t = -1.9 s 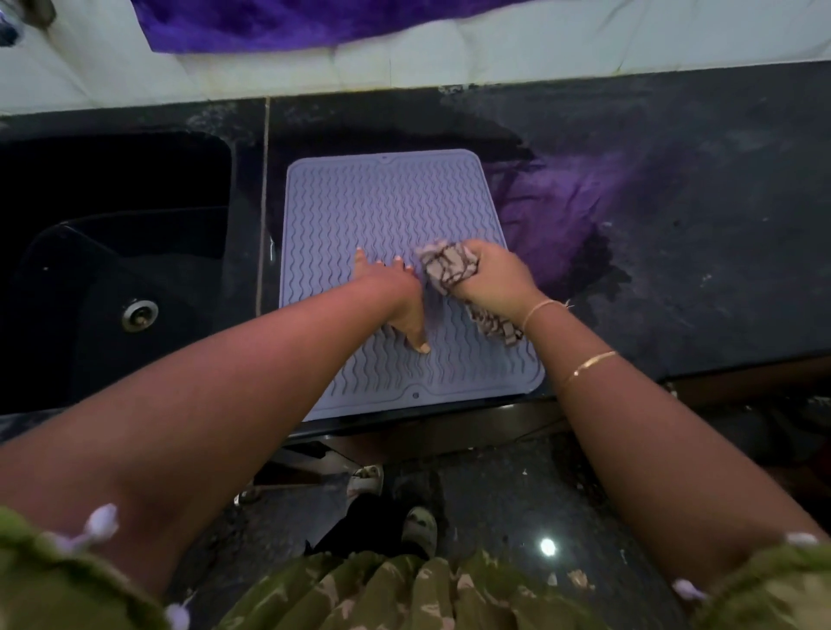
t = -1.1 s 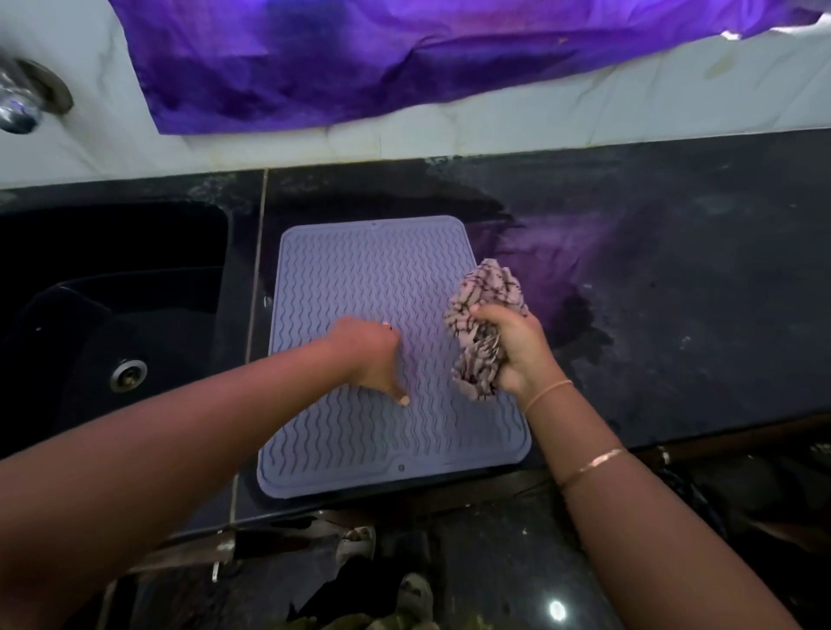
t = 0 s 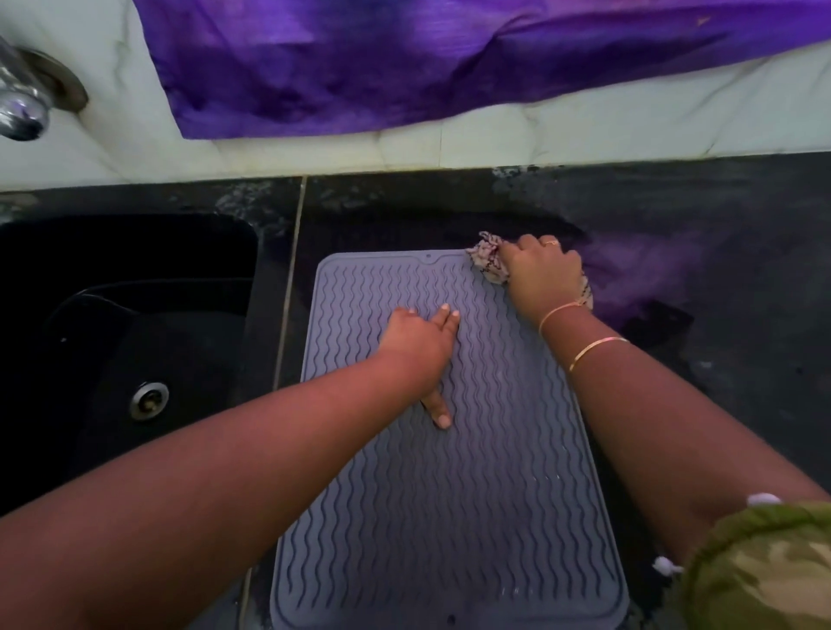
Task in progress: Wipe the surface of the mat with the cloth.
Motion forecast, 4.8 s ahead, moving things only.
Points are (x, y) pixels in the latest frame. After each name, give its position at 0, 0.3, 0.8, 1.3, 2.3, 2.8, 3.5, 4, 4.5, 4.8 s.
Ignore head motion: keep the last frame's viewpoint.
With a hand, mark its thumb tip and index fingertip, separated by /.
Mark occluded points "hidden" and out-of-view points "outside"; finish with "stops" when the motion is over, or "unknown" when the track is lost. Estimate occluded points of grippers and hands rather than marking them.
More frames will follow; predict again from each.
pink checkered cloth: (500, 264) (490, 274) (520, 329) (495, 276) (486, 345) (506, 527) (494, 435) (545, 628) (540, 543) (558, 619)
left hand: (445, 424)/(457, 302) (447, 423)/(457, 301) (447, 421)/(456, 301) (441, 388)/(458, 304) (453, 420)/(454, 306) (456, 415)/(450, 305) (459, 524)/(449, 402) stops
right hand: (522, 265)/(510, 250) (513, 280)/(499, 260) (541, 338)/(515, 314) (521, 280)/(497, 257) (504, 360)/(486, 331) (530, 553)/(505, 502) (481, 422)/(483, 404) outside/(501, 589) (529, 526)/(526, 517) (541, 615)/(528, 595)

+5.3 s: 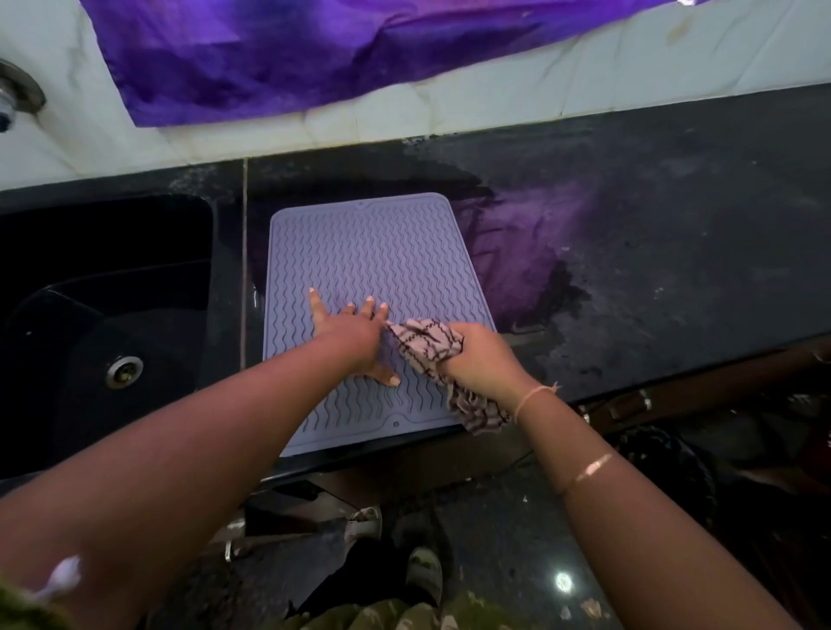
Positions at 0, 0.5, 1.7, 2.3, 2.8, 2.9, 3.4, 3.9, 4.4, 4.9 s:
pink checkered cloth: (441, 364) (471, 325) (442, 206) (412, 201) (425, 238) (428, 259) (459, 320) (446, 350) (484, 385) (513, 389)
left hand: (399, 378)/(383, 296) (398, 378)/(384, 295) (395, 325)/(403, 236) (401, 320)/(400, 233) (403, 316)/(399, 233) (404, 316)/(400, 231) (406, 318)/(400, 248) (428, 373)/(408, 279) stops
right hand: (430, 357)/(426, 346) (458, 314)/(454, 307) (452, 211)/(440, 192) (427, 194)/(418, 187) (448, 235)/(433, 226) (453, 258)/(437, 244) (481, 322)/(457, 298) (466, 365)/(450, 339) (508, 392)/(478, 380) (498, 380)/(481, 368)

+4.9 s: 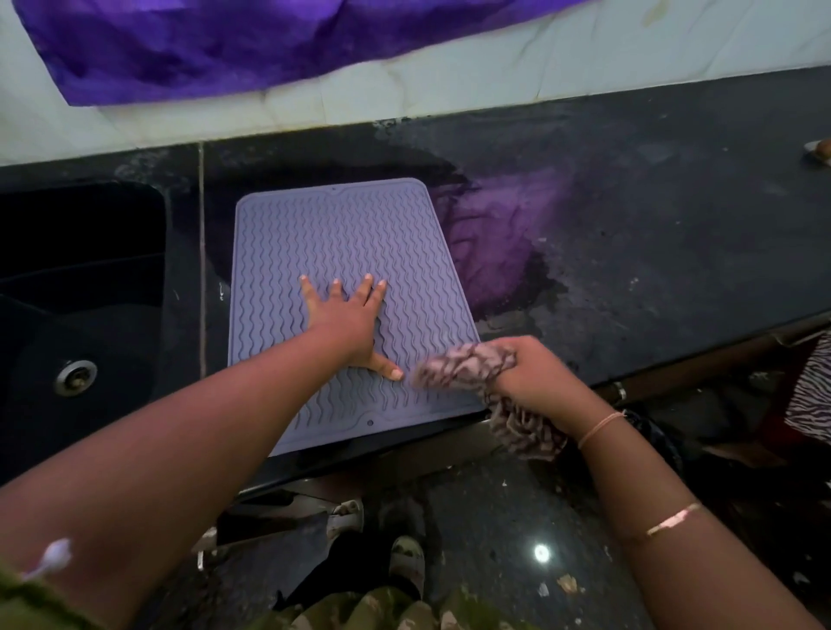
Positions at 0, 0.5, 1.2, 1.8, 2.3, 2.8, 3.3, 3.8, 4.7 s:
pink checkered cloth: (491, 390) (462, 231) (389, 186) (418, 233) (412, 205) (420, 197) (440, 315) (438, 272) (485, 394)
left hand: (404, 374)/(381, 275) (381, 285)/(388, 220) (386, 286)/(377, 203) (386, 285)/(379, 207) (391, 283)/(376, 203) (390, 283)/(377, 202) (390, 281)/(375, 199) (422, 367)/(403, 297) (407, 380)/(406, 315)
right hand: (475, 380)/(458, 368) (452, 214)/(450, 202) (406, 180)/(400, 176) (435, 237)/(425, 226) (428, 211)/(421, 205) (433, 202)/(422, 197) (461, 324)/(443, 305) (449, 274)/(438, 270) (486, 385)/(477, 377)

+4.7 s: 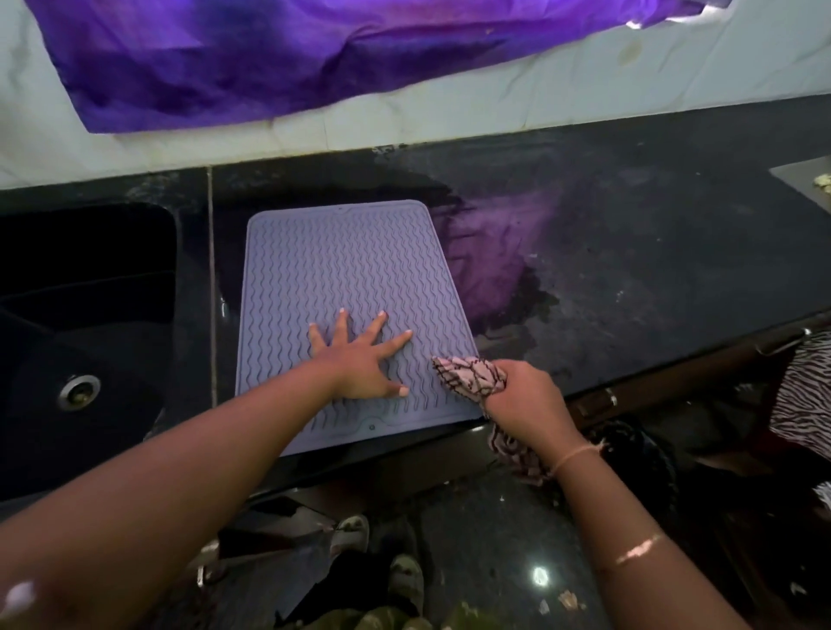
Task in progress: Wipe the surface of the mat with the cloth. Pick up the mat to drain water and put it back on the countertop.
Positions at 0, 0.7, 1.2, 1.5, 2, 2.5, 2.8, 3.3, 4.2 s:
pink checkered cloth: (486, 397) (410, 403) (390, 375) (445, 317) (428, 282) (473, 270) (504, 248) (503, 242) (497, 243)
left hand: (410, 386)/(408, 325) (372, 367)/(392, 321) (331, 353)/(332, 308) (349, 359)/(353, 323) (395, 272)/(410, 288) (445, 269)/(443, 264) (481, 251)/(465, 246) (479, 268)/(475, 244) (334, 372)/(333, 356)
right hand: (486, 389)/(477, 382) (411, 402)/(400, 393) (375, 355)/(380, 341) (437, 301)/(436, 291) (437, 262)/(412, 268) (473, 263)/(460, 268) (504, 253)/(505, 244) (508, 251)/(495, 246) (351, 358)/(347, 343)

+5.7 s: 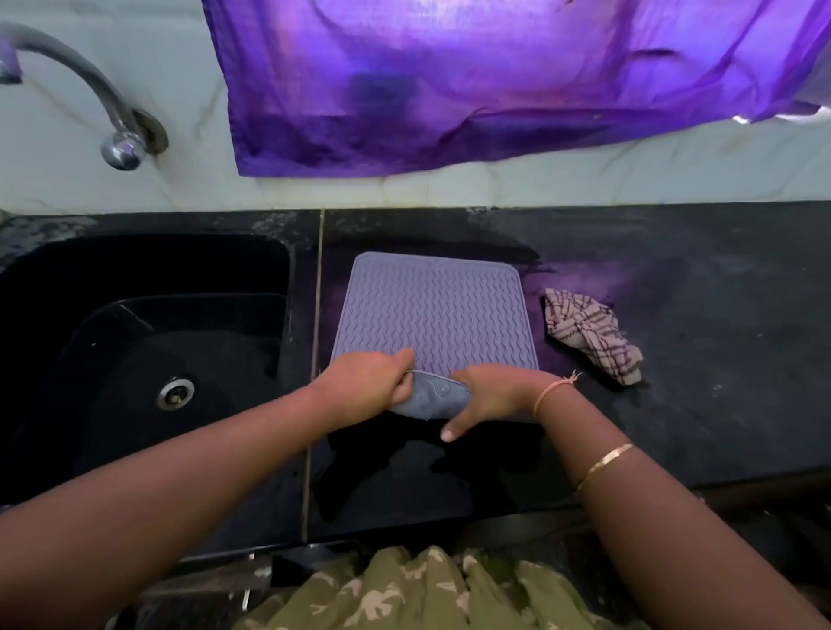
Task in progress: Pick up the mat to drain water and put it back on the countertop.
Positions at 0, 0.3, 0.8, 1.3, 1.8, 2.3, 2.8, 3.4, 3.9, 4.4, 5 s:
lavender ribbed silicone mat: (434, 340) (439, 323) (448, 178) (423, 103) (433, 112) (435, 112) (437, 135) (439, 103) (431, 132) (428, 127) (426, 288)
left hand: (411, 373)/(398, 372) (407, 372)/(393, 340) (378, 81)/(379, 84) outside outside outside outside outside outside (349, 40)/(369, 33) (369, 334)/(377, 342)
right hand: (442, 435)/(450, 411) (488, 343)/(479, 333) (514, 80)/(493, 78) outside outside outside (529, 1)/outside outside outside (529, 59)/(500, 40) (500, 331)/(484, 331)

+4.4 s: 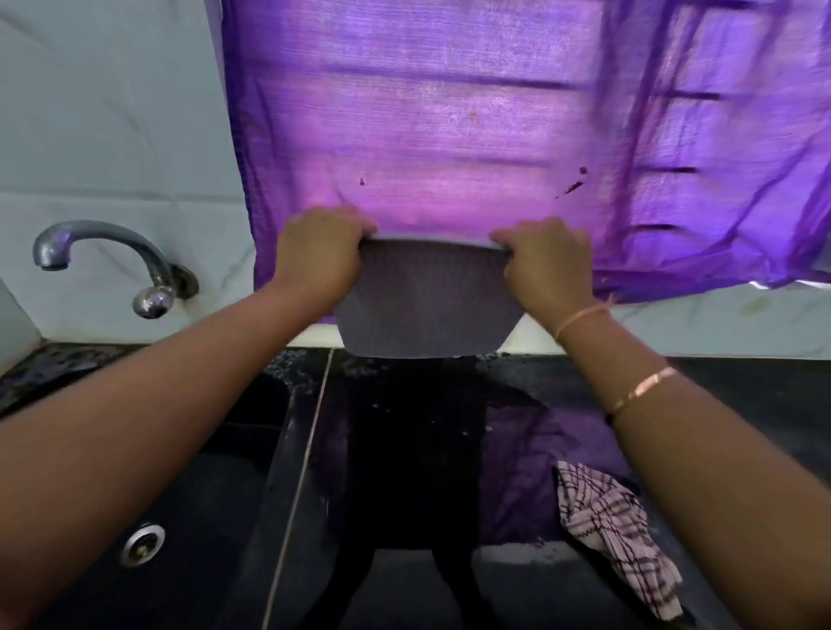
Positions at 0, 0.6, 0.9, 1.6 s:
lavender ribbed silicone mat: (428, 299) (418, 462) (416, 508) (418, 529)
left hand: (350, 240)/(371, 232) (344, 523)/(353, 532) (341, 622)/outside outside
right hand: (521, 258)/(494, 238) (497, 528)/(481, 522) (513, 613)/(475, 612) outside

